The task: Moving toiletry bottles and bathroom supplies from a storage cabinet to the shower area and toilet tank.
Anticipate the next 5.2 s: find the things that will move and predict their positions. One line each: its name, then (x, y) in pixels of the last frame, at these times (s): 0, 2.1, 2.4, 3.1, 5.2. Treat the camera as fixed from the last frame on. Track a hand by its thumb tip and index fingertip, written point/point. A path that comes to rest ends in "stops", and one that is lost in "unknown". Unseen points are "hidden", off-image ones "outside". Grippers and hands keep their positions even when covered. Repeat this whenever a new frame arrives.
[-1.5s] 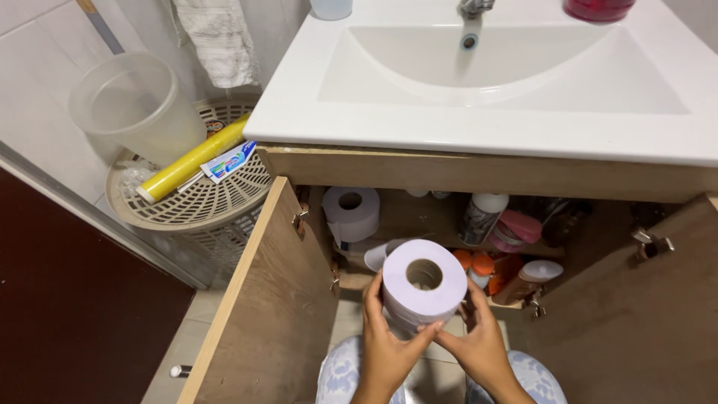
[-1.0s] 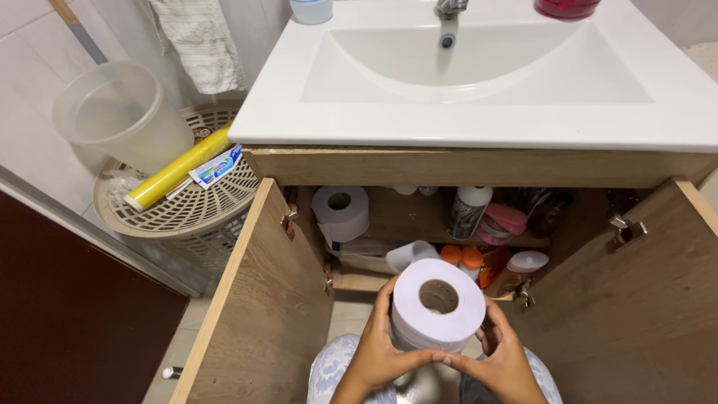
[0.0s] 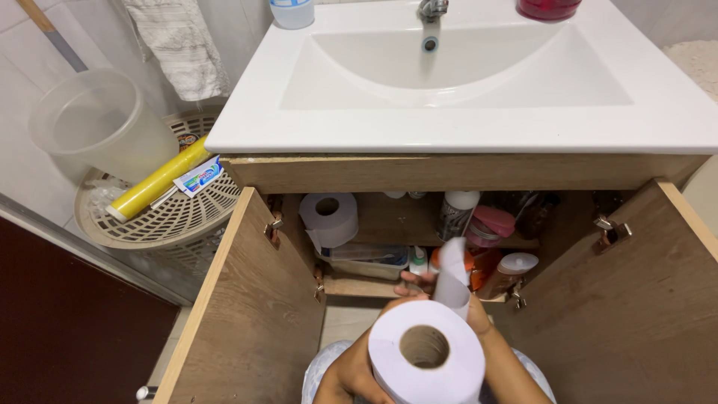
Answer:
lavender toilet paper roll: (426, 355) hidden hidden hidden outside

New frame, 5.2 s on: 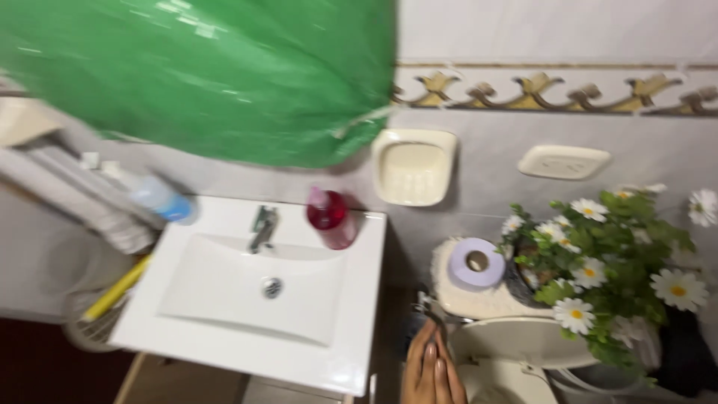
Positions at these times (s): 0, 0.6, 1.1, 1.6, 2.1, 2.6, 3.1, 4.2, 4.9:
pink soap bar: hidden hidden hidden hidden hidden (288, 362) (288, 362) (318, 347) (310, 350)
pink jar with metal lid: hidden hidden hidden hidden hidden (283, 367) (283, 367) (315, 353) (307, 357)
left hand: (429, 350)/(429, 325) outside outside outside outside outside/(262, 393) outside/(261, 392) (309, 356)/(317, 351) (308, 355)/(316, 352)
right hand: (429, 355)/(428, 327) outside outside outside outside outside outside (314, 355)/(325, 343) (303, 355)/(319, 348)

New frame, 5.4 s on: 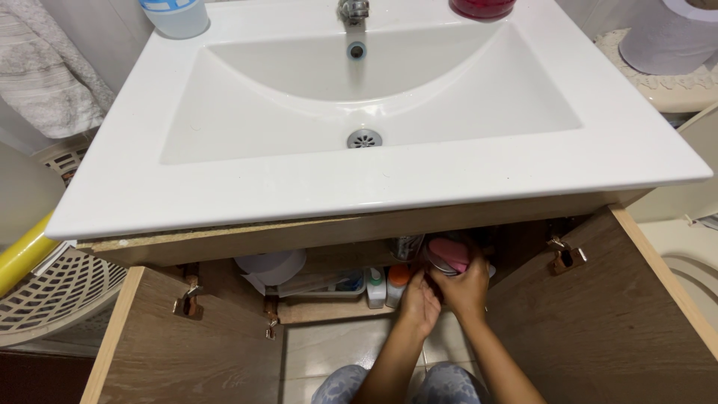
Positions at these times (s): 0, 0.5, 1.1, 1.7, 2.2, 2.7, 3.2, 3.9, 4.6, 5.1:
pink soap bar: (450, 252) (445, 288) (427, 320) hidden hidden hidden hidden hidden hidden outside
pink jar with metal lid: (443, 264) (436, 293) (411, 316) hidden hidden hidden hidden hidden hidden hidden
left hand: (424, 269)/(425, 275) (427, 297)/(419, 276) (410, 334)/(388, 296) unknown
right hand: (434, 271)/(465, 260) (429, 310)/(454, 266) (421, 345)/(429, 296) unknown

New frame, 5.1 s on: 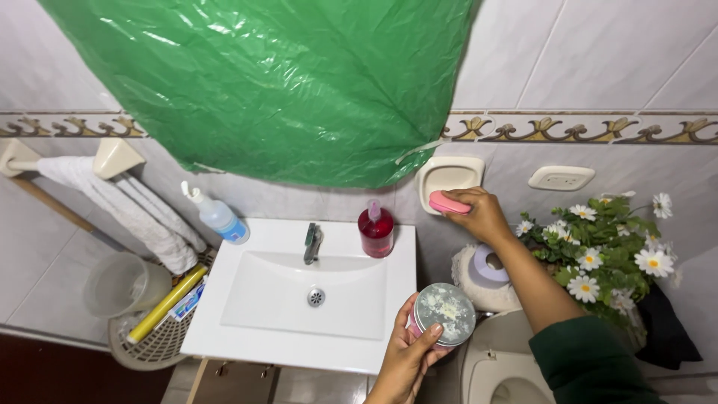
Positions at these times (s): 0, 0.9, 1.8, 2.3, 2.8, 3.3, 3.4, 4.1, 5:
pink soap bar: (449, 203) (442, 191) (445, 186) (446, 186) (446, 186) (446, 186) (446, 186) hidden hidden
pink jar with metal lid: (441, 318) (446, 287) (448, 282) (451, 293) outside outside outside outside hidden
left hand: (437, 328)/(419, 296) (442, 296)/(425, 273) (445, 289)/(428, 267) (442, 305)/(428, 276) outside/(489, 357) outside outside unknown
right hand: (445, 215)/(445, 193) (450, 202)/(439, 183) (457, 194)/(449, 180) (444, 328)/(468, 261) outside/(537, 371) outside outside unknown

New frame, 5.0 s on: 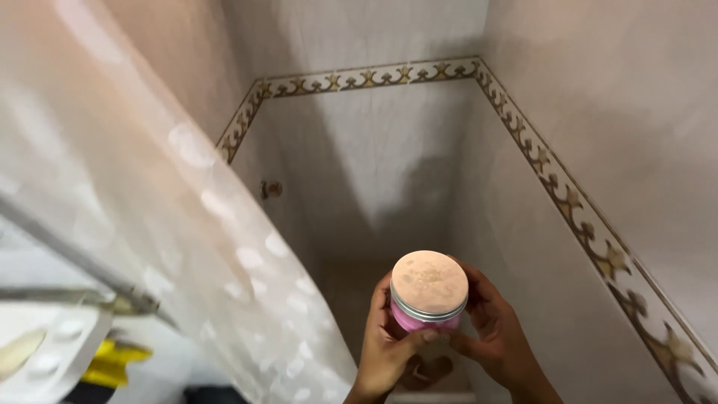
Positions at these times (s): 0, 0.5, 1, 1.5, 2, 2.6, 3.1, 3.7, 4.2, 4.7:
pink jar with metal lid: (427, 292) (405, 202) (396, 132) (379, 63) (365, 33) outside outside outside outside outside
left hand: (434, 333)/(402, 272) (399, 214)/(386, 188) (390, 137)/(381, 126) (369, 65)/(372, 63) (356, 30)/(343, 21) outside outside outside outside outside
right hand: (438, 336)/(450, 264) (411, 224)/(422, 182) (401, 139)/(409, 115) (381, 73)/(390, 37) (370, 35)/(372, 12) outside outside outside outside outside

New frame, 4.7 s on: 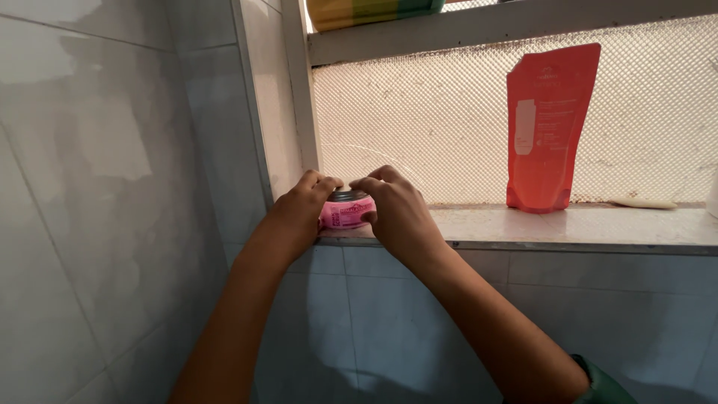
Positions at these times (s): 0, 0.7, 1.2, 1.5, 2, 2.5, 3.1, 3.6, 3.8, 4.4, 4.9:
left hand: (314, 222)/(338, 189) (325, 212)/(332, 185) (361, 248)/(351, 198) (427, 382)/(409, 309) outside outside outside unknown
right hand: (363, 220)/(353, 188) (359, 215)/(352, 193) (370, 237)/(370, 195) (437, 369)/(431, 316) outside outside outside outside unknown

